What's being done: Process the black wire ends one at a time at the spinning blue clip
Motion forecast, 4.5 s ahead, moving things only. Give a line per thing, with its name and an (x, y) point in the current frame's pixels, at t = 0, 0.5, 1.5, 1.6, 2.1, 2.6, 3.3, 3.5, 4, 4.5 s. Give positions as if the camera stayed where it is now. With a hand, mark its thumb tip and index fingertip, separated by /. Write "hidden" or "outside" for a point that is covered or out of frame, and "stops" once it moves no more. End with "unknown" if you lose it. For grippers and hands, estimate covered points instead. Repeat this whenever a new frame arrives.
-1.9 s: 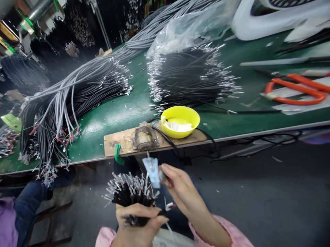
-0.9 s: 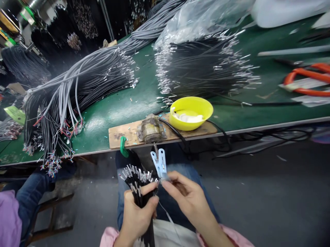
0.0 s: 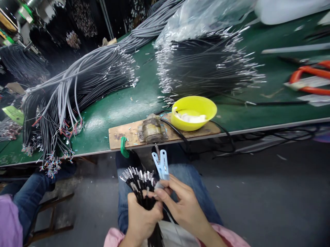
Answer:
bundle of black wires: (143, 195) (141, 194) (145, 195) (144, 194) (143, 192) (138, 192) (137, 194) (138, 193) (139, 194) (140, 195)
left hand: (162, 200)/(158, 199) (155, 193)/(154, 193) (152, 185)/(153, 200) (152, 185)/(153, 199) (157, 188)/(160, 203) (152, 186)/(151, 197) (153, 190)/(151, 198) (155, 192)/(153, 197) (156, 190)/(155, 200) (157, 191)/(153, 202)
right hand: (156, 183)/(159, 197) (156, 182)/(156, 188) (166, 183)/(156, 192) (161, 185)/(156, 190) (165, 183)/(163, 194) (165, 181)/(164, 190) (161, 183)/(163, 197) (161, 181)/(165, 196) (164, 182)/(165, 197) (163, 180)/(163, 191)

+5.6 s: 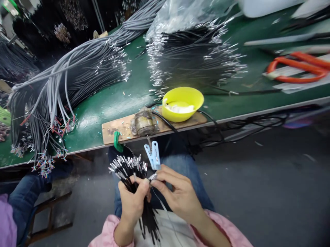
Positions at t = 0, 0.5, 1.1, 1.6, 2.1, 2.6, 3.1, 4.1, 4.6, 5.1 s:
bundle of black wires: (134, 185) (129, 182) (128, 179) (127, 184) (129, 187) (131, 187) (133, 185) stops
left hand: (146, 179)/(150, 195) (153, 187)/(152, 188) (154, 180)/(152, 178) (150, 188)/(150, 191) (146, 185)/(148, 200) (147, 182)/(144, 195) (151, 180)/(152, 195) (146, 179)/(145, 198) (155, 191)/(152, 195) (155, 192)/(151, 197)
right hand: (150, 177)/(154, 192) (159, 157)/(163, 173) (155, 143)/(146, 148) (157, 160)/(155, 172) (152, 177)/(154, 188) (149, 180)/(151, 187) (153, 176)/(151, 183) (147, 179)/(151, 187) (150, 180)/(156, 186) (157, 181)/(153, 186)

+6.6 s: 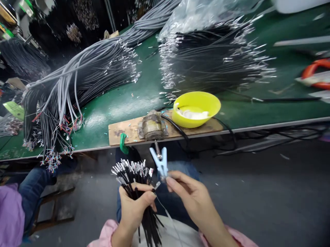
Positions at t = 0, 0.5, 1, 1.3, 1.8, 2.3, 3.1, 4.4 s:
bundle of black wires: (138, 189) (138, 195) (143, 197) (144, 197) (142, 195) (141, 195) (143, 193) (140, 187)
left hand: (153, 189)/(155, 192) (160, 192)/(161, 194) (165, 199)/(168, 209) (166, 204)/(160, 200) (163, 205)/(156, 204) (158, 200)/(152, 197) (160, 188)/(160, 209) (155, 186)/(154, 197)
right hand: (163, 177)/(166, 186) (144, 192)/(141, 187) (151, 197)/(153, 209) (160, 189)/(163, 199) (159, 192)/(162, 202) (159, 187)/(162, 202) (159, 188)/(160, 191) (168, 179)/(164, 186)

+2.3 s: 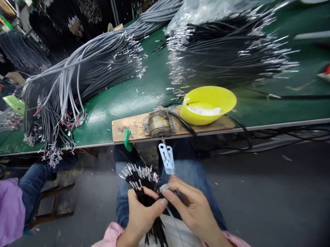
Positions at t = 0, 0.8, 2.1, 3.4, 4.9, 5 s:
bundle of black wires: (144, 192) (148, 190) (143, 185) (138, 175) (153, 192) (152, 191)
left hand: (162, 198)/(155, 195) (166, 186)/(165, 207) (160, 183)/(158, 194) (167, 183)/(166, 185) (170, 208)/(173, 224) (169, 206)/(175, 220)
right hand: (163, 185)/(166, 199) (166, 186)/(166, 189) (174, 176)/(170, 184) (157, 141)/(170, 157) (161, 194)/(165, 200) (161, 192)/(161, 192)

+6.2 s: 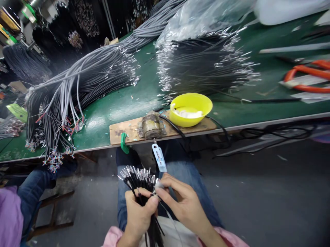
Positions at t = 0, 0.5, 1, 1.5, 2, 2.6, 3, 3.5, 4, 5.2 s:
bundle of black wires: (142, 193) (141, 195) (145, 195) (140, 190) (141, 186) (135, 185) (134, 183) (133, 185) (137, 181) (136, 182)
left hand: (155, 192)/(149, 198) (154, 195)/(149, 198) (156, 186)/(159, 202) (155, 188)/(159, 201) (151, 182)/(154, 196) (149, 183)/(151, 192) (147, 179)/(148, 188) (150, 182)/(153, 187) (157, 185)/(150, 189) (157, 185)/(154, 184)
right hand: (155, 183)/(161, 196) (161, 186)/(160, 198) (167, 180)/(164, 182) (167, 190)/(166, 194) (160, 176)/(161, 186) (154, 179)/(151, 178) (159, 180)/(156, 184) (153, 175)/(152, 184) (159, 177)/(155, 181) (165, 159)/(175, 176)

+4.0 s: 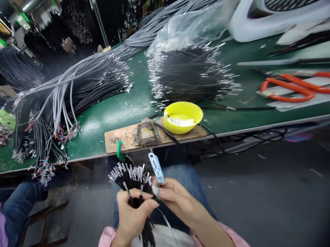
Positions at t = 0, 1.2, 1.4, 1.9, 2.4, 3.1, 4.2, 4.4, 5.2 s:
bundle of black wires: (135, 192) (134, 194) (137, 199) (141, 205) (140, 202) (140, 201) (142, 200) (144, 199) (147, 200)
left hand: (155, 197)/(149, 200) (155, 195)/(152, 195) (153, 199)/(150, 196) (159, 204)/(161, 209) (156, 201)/(153, 202) (156, 200)/(153, 201) (156, 192)/(156, 212) (159, 196)/(159, 211) (168, 205)/(162, 218)
right hand: (157, 189)/(153, 192) (162, 168)/(173, 185) (162, 181)/(169, 197) (154, 191)/(153, 198) (152, 191)/(155, 203) (155, 190)/(159, 203) (160, 189)/(159, 203) (159, 187)/(161, 201) (158, 186)/(173, 206)

